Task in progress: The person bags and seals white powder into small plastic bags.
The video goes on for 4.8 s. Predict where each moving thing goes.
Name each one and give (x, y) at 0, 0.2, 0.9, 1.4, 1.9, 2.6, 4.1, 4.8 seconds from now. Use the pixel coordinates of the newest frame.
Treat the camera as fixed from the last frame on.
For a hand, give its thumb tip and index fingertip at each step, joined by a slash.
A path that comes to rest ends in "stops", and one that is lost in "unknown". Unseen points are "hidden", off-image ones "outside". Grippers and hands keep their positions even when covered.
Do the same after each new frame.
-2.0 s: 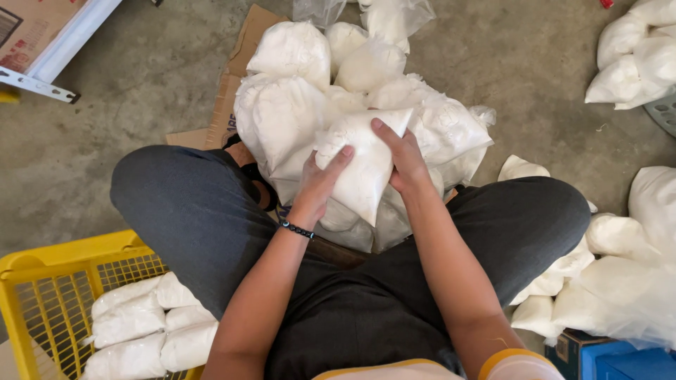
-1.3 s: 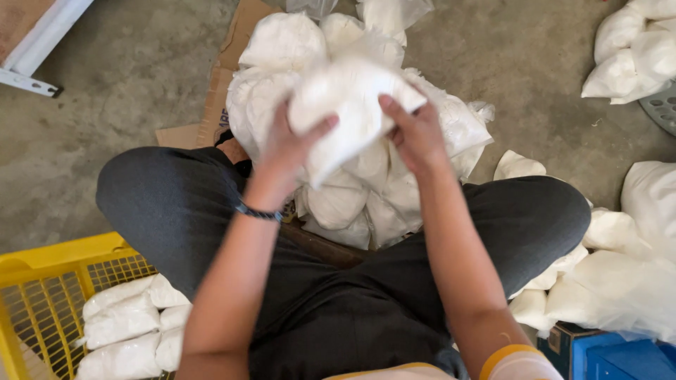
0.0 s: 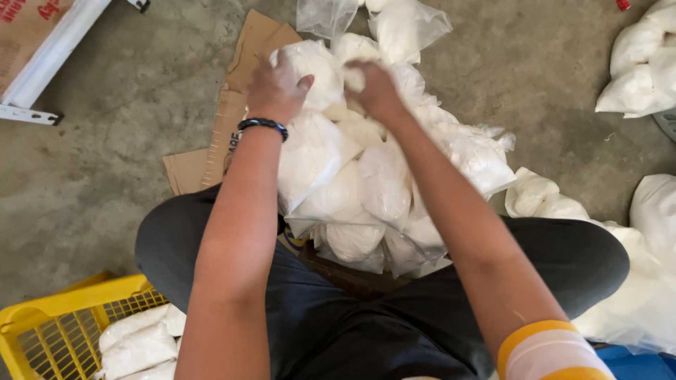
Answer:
clear plastic bag of white powder: (395, 84) (395, 84) (399, 99) (406, 92) (427, 114) (366, 183) (361, 170) (338, 169)
left hand: (315, 81)/(285, 58) (336, 84)/(318, 53) (385, 123)/(403, 68) (397, 94)/(398, 95) (450, 129)/(454, 125) (349, 238)/(342, 232) (378, 220)/(366, 170) (306, 165)/(310, 159)
right hand: (347, 94)/(353, 63) (384, 95)/(392, 47) (405, 124)/(417, 70) (443, 79)/(440, 74) (508, 72)/(507, 74) (414, 186)/(410, 173) (391, 184)/(384, 153) (388, 172)/(387, 137)

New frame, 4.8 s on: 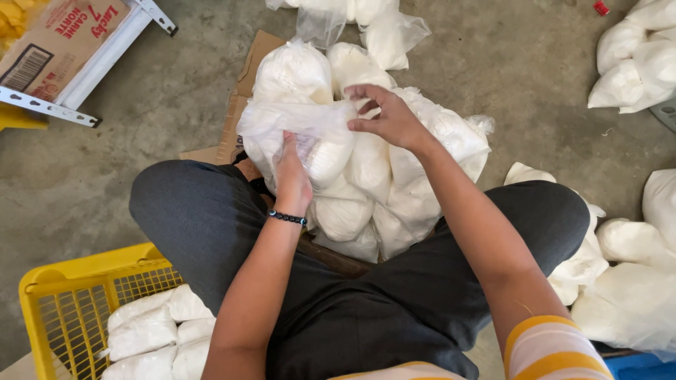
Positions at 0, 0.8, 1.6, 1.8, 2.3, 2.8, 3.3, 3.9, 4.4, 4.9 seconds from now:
clear plastic bag of white powder: (320, 142) (324, 145) (326, 150) (329, 152) (346, 110) (345, 132) (332, 132) (338, 139) (333, 146) (336, 150)
left hand: (286, 132)/(292, 132) (301, 133)/(304, 130) (310, 126)/(319, 127) (326, 134)/(323, 122) (346, 149)/(313, 120) (356, 173)/(314, 106) (343, 163)/(312, 129) (333, 148)/(317, 120) (326, 143)/(316, 113) (329, 149)/(319, 114)
right hand: (351, 124)/(348, 94) (346, 141)/(330, 116) (326, 163)/(322, 144) (324, 149)/(325, 139) (354, 90)/(351, 86) (341, 118)/(342, 114) (307, 175)/(298, 164) (283, 204)/(301, 190) (354, 124)/(337, 96) (344, 133)/(324, 98)

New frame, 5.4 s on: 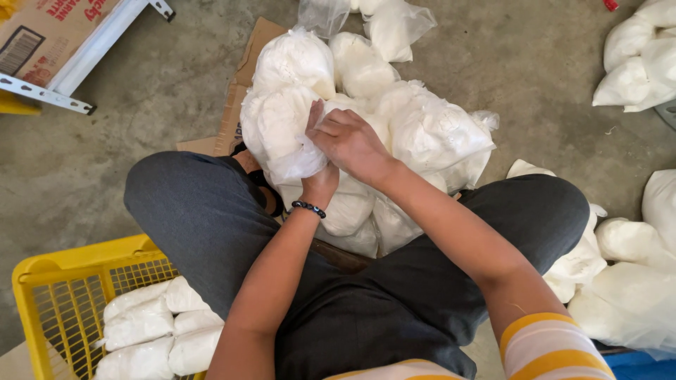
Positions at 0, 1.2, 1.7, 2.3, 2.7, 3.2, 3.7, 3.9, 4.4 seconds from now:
clear plastic bag of white powder: (330, 132) (326, 130) (320, 126) (312, 133) (306, 131) (327, 133) (332, 147) (330, 149) (332, 155)
left hand: (330, 141)/(323, 108) (270, 114)/(289, 97) (258, 113)/(279, 101) (252, 115)/(277, 107) (260, 116)/(267, 108) (318, 127)/(317, 113) (317, 122)/(318, 115) (308, 121)/(307, 109) (314, 117)/(320, 101)
right hand: (326, 147)/(315, 137) (372, 80)/(362, 76) (348, 105)/(331, 111) (324, 172)/(314, 154) (323, 202)/(324, 203) (346, 152)/(348, 113) (343, 128)/(326, 116) (332, 126)/(325, 115) (327, 152)/(330, 140)

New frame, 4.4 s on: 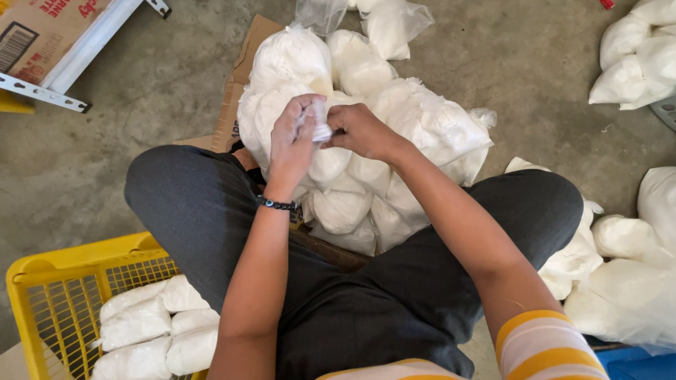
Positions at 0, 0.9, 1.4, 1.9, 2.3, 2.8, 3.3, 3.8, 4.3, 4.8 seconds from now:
clear plastic bag of white powder: (330, 153) (329, 153) (331, 150) (335, 121) (339, 128) (336, 135) (335, 137) (334, 136) (331, 132) (336, 139)
left hand: (312, 114)/(319, 98) (317, 142)/(312, 140) (331, 162)/(305, 118) (334, 145)/(321, 108) (334, 134)/(330, 104) (339, 136)/(330, 108) (342, 138)/(327, 105) (337, 137)/(329, 110) (342, 141)/(327, 117) (330, 138)/(332, 118)
right hand: (325, 149)/(328, 138) (325, 153)/(324, 141) (332, 140)/(331, 132) (326, 157)/(317, 147) (325, 177)/(313, 162) (341, 135)/(328, 113) (331, 125)/(330, 117) (330, 124)/(332, 114) (333, 178)/(321, 163) (348, 135)/(333, 117)

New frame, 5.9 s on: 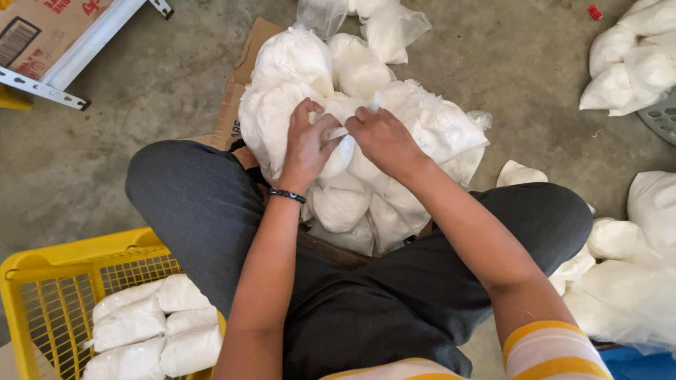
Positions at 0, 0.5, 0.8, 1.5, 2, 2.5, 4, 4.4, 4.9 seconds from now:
clear plastic bag of white powder: (337, 145) (335, 146) (337, 145) (324, 125) (329, 128) (324, 144) (333, 142) stops
left hand: (336, 140)/(335, 123) (333, 139)/(334, 132) (334, 129)/(331, 130) (346, 126)/(347, 127) (341, 137)/(333, 129) (356, 144)/(359, 131) (326, 135)/(325, 132) (328, 136)/(330, 130) (329, 137)/(330, 129)
right hand: (363, 136)/(358, 131) (351, 140)/(363, 157) (350, 154)/(357, 173) (292, 145)/(276, 153) (367, 115)/(367, 111) (329, 147)/(323, 129) (344, 147)/(319, 122) (339, 132)/(342, 131) (344, 126)/(340, 135)

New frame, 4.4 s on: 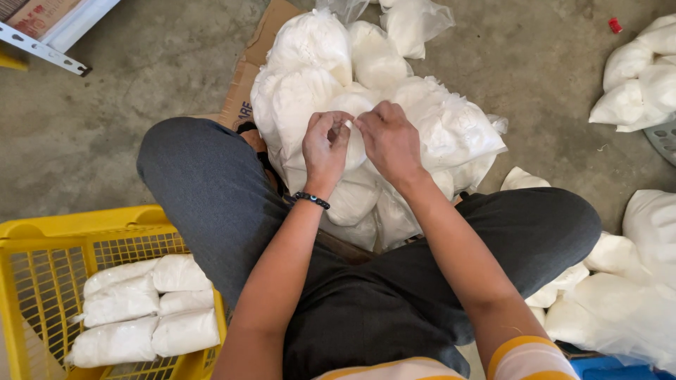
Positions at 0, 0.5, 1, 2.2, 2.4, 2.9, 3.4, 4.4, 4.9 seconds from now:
left hand: (347, 127)/(350, 121) (347, 128)/(349, 120) (344, 124)/(348, 121) (342, 125)/(345, 125) (342, 125)/(344, 124) (343, 129)/(342, 127) (350, 134)/(350, 118) (299, 108)/(316, 98) (336, 120)/(310, 127)
right hand: (359, 124)/(362, 124) (364, 118)/(359, 128) (350, 130)/(359, 130) (352, 126)/(359, 119) (353, 127)/(354, 121) (352, 133)/(354, 127) (355, 128)/(358, 118) (355, 129)/(356, 107) (371, 110)/(364, 106)

